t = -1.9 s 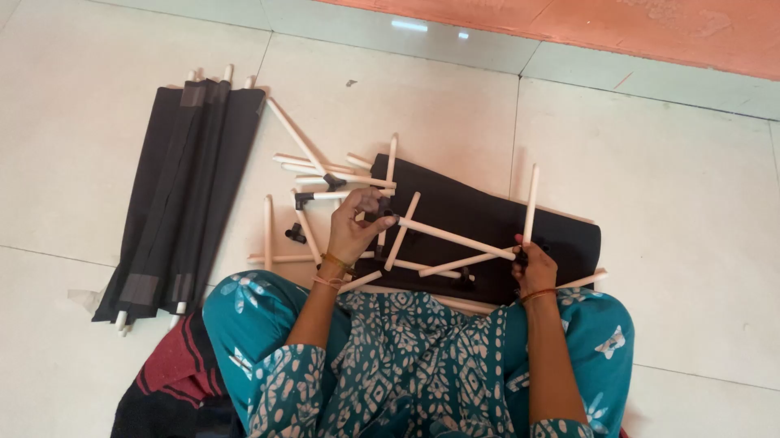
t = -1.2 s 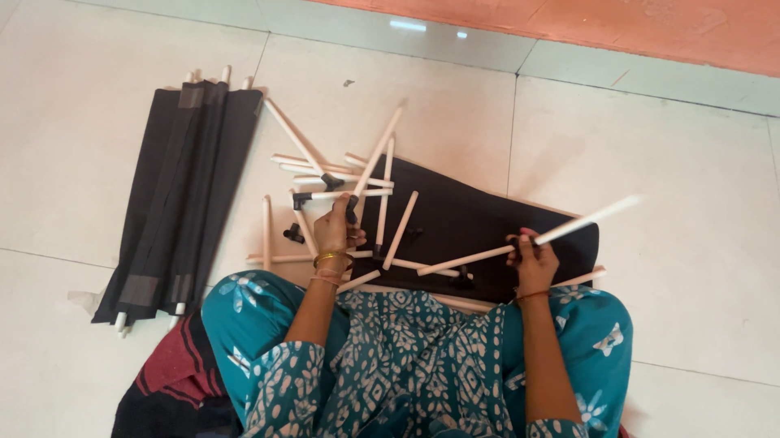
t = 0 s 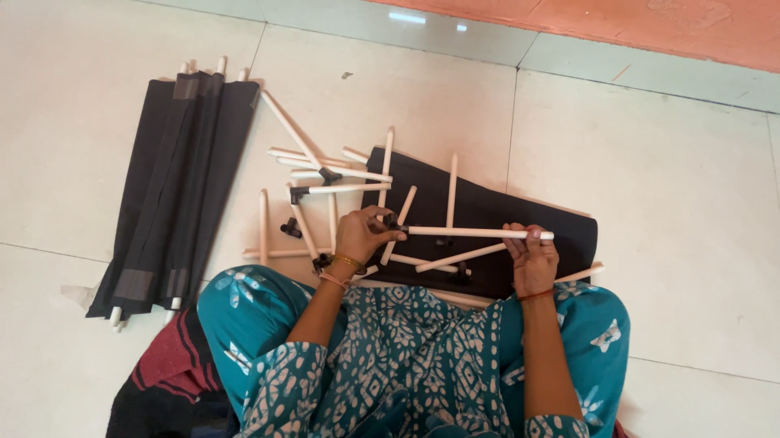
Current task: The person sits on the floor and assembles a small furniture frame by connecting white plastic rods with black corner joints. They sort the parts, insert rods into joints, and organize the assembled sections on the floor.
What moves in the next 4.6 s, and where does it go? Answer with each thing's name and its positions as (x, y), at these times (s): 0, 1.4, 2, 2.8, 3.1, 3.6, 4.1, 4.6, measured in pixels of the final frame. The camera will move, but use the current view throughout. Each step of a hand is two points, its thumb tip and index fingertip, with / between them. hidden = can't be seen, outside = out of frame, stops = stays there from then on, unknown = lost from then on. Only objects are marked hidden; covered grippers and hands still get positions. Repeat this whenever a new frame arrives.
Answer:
long white plastic rod: (481, 232) (414, 244) (374, 270) (373, 280) (357, 290) (361, 298) (424, 239) (448, 221)
black corner joint: (394, 225) (366, 213) (352, 206) (362, 220) (349, 217) (338, 222) (328, 227) (317, 232)
left hand: (404, 238)/(390, 216) (367, 194)/(362, 206) (341, 182)/(359, 196) (363, 191)/(370, 203) (341, 196)/(358, 186) (366, 212)/(373, 209) (361, 220)/(352, 217) (388, 240)/(373, 238)
right hand: (537, 231)/(527, 230) (450, 274)/(440, 272) (401, 309)/(408, 337) (399, 314)/(396, 346) (395, 328)/(404, 363) (383, 338)/(391, 367) (457, 277)/(462, 274) (469, 258)/(470, 246)

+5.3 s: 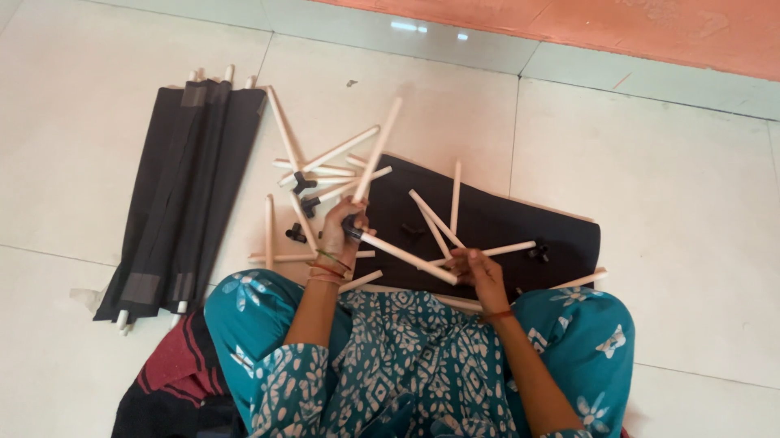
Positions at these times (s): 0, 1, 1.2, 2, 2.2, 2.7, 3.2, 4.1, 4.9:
long white plastic rod: (378, 148) (445, 202) (422, 198) (428, 177) (411, 176) (430, 175) (420, 189) (404, 272) (391, 272)
white plastic rod: (408, 258) (383, 270) (389, 271) (390, 269) (393, 265) (387, 265) (419, 261) (418, 272) (418, 272)
left hand: (358, 204)/(364, 203) (398, 219)/(400, 212) (393, 218)/(391, 213) (386, 209)/(388, 204) (382, 207)/(381, 206) (386, 206)/(386, 204) (371, 201)/(379, 210) (351, 191)/(367, 205) (376, 206)/(368, 211)
right hand: (472, 251)/(452, 253) (386, 287)/(384, 305) (390, 287)/(398, 293) (400, 291)/(395, 297) (406, 288)/(412, 277) (403, 288)/(387, 299) (447, 268)/(458, 242) (442, 300)/(424, 312) (417, 310)/(417, 323)

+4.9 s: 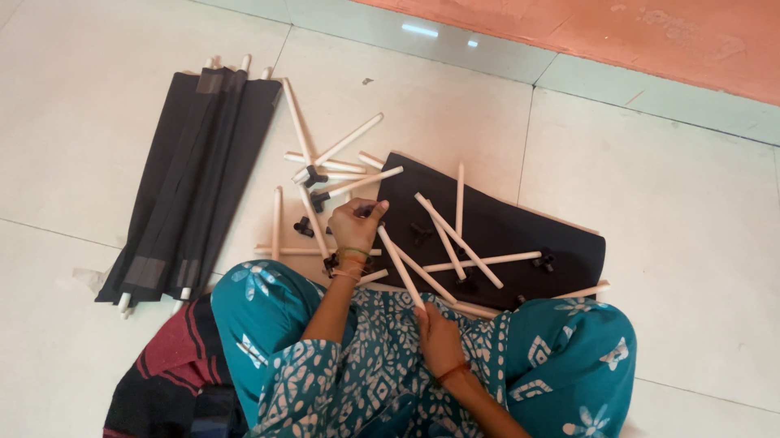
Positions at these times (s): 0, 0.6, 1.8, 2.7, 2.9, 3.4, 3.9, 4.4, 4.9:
long white plastic rod: (401, 268) (400, 267) (427, 242) stops
long white plastic rod: (296, 122) (296, 122) (301, 126) (376, 153) (440, 243) (450, 284) (404, 251) (429, 247) (386, 224)
white plastic rod: (340, 145) (340, 145) (340, 145) (345, 138) (294, 116) stops
black corner joint: (366, 212) (386, 205) (368, 222) stops
black corner joint: (314, 176) (314, 176) hidden (318, 172) (338, 191) (383, 213) (355, 194) (333, 197) hidden
left hand: (386, 203)/(376, 207) (378, 196)/(390, 190) (320, 195)/(320, 178) (342, 161)/(327, 170) (360, 183)/(349, 192) (407, 210)/(393, 210) (371, 182)/(364, 196) (348, 197)/(338, 201) (343, 208)/(335, 199)
right hand: (420, 309)/(419, 322) (428, 307)/(426, 335) (459, 271)/(456, 265) (462, 262)/(461, 256) (500, 250)/(481, 242) (450, 282)/(421, 284) (424, 296)/(409, 308) (432, 290)/(433, 283) (406, 261)/(411, 240)

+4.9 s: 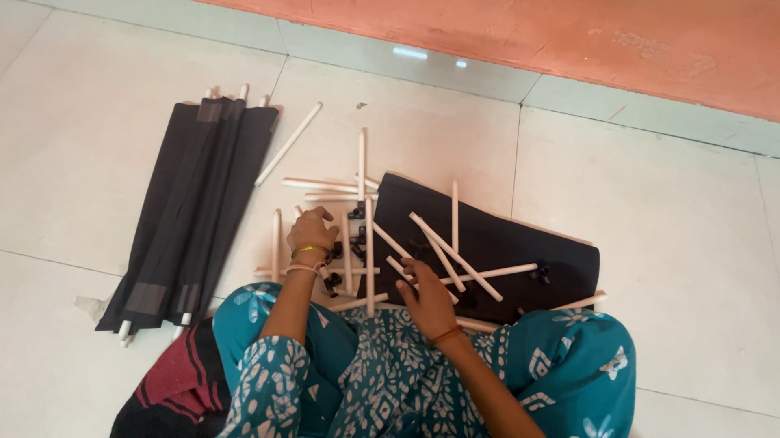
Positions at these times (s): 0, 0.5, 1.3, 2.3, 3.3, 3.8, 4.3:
long white plastic rod: (457, 257) (457, 257) (463, 234) (413, 247) stops
short white plastic rod: (455, 218) (455, 218) (455, 218) (454, 208) (443, 240) (429, 270) (411, 285)
long white plastic rod: (480, 275) (462, 281) (440, 256) (386, 271) (373, 272) stops
black corner joint: hidden hidden hidden (470, 250) (428, 295) (392, 237) (390, 246)
black corner joint: (541, 273) (528, 273) (509, 274) (544, 283) stops
left hand: (337, 230)/(329, 221) (347, 227)/(343, 217) (386, 249)/(391, 221) (381, 273)/(386, 255) (436, 300)/(438, 281) (406, 237)/(401, 226) (407, 240)/(402, 242)
right hand: (399, 281)/(404, 260) (499, 291)/(499, 272) (489, 268)/(491, 260) (464, 255)/(468, 244) (456, 274)/(469, 247) (441, 285)/(442, 278) (427, 299)/(425, 325)

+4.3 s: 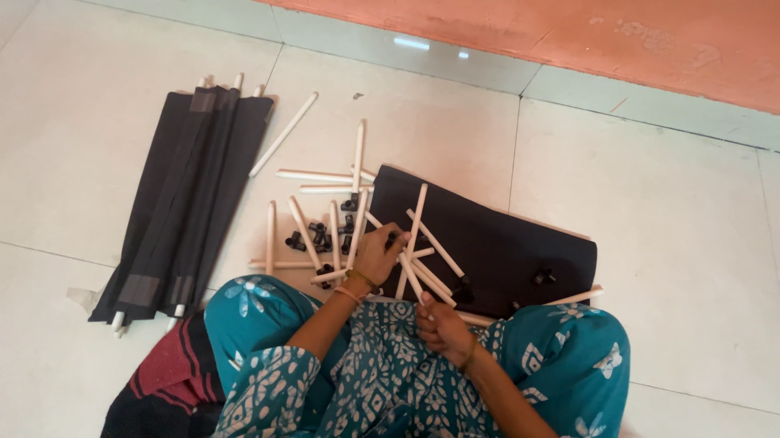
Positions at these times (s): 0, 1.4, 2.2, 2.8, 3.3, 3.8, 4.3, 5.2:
black fabric shelf panel with rods: (479, 243) (479, 243) (479, 243) (475, 245) (474, 244) (463, 203) (514, 167) (410, 221)
long white plastic rod: (412, 241) (412, 241) (416, 234) (397, 221) (372, 214) hidden hidden hidden
short white plastic rod: (413, 280) (400, 269) (371, 234) (370, 236) hidden hidden hidden hidden
left hand: (410, 234)/(404, 236) (357, 225)/(353, 221) (428, 296)/(441, 258) (399, 272)/(405, 252) (378, 255)/(383, 234) (369, 244)/(368, 231) (377, 245)/(363, 225) (379, 218)/(381, 211)
right hand: (429, 294)/(427, 320) (407, 300)/(410, 279) (471, 271)/(471, 250) (502, 253)/(512, 229) (505, 242)/(517, 235) (548, 241)/(560, 229) (573, 237)/(586, 235) (528, 235)/(546, 222)

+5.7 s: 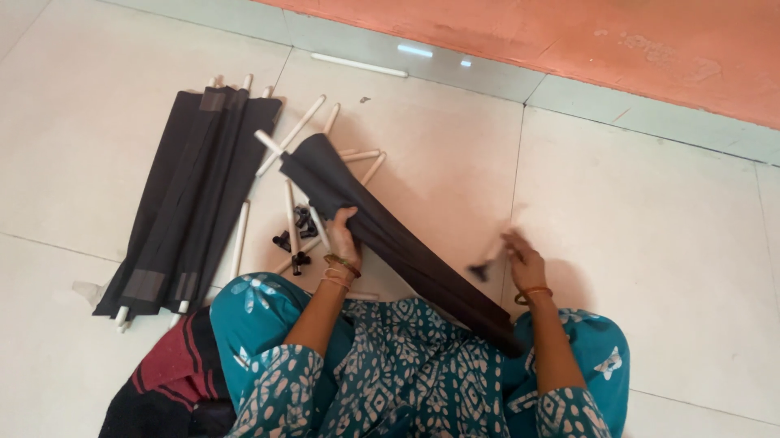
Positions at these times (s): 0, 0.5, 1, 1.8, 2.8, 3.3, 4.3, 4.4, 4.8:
black fabric shelf panel with rods: (396, 241) (406, 238) (402, 240) (410, 267) (384, 250) (386, 259) (379, 233) (377, 236) (360, 226)
left hand: (351, 209)/(352, 202) (347, 201)/(350, 193) (359, 200)/(354, 195) (272, 195)/(253, 187) (333, 206)/(293, 202) (342, 217)/(325, 211) (382, 215)/(370, 203) (383, 220)/(366, 203) (352, 211)/(351, 197)
right hand: (513, 253)/(509, 235) (502, 262)/(483, 274) (437, 338)/(442, 306) (499, 368)/(503, 347) (438, 334)/(437, 313) (476, 296)/(483, 283) (445, 295)/(441, 275) (440, 300)/(437, 281) (462, 294)/(452, 283)

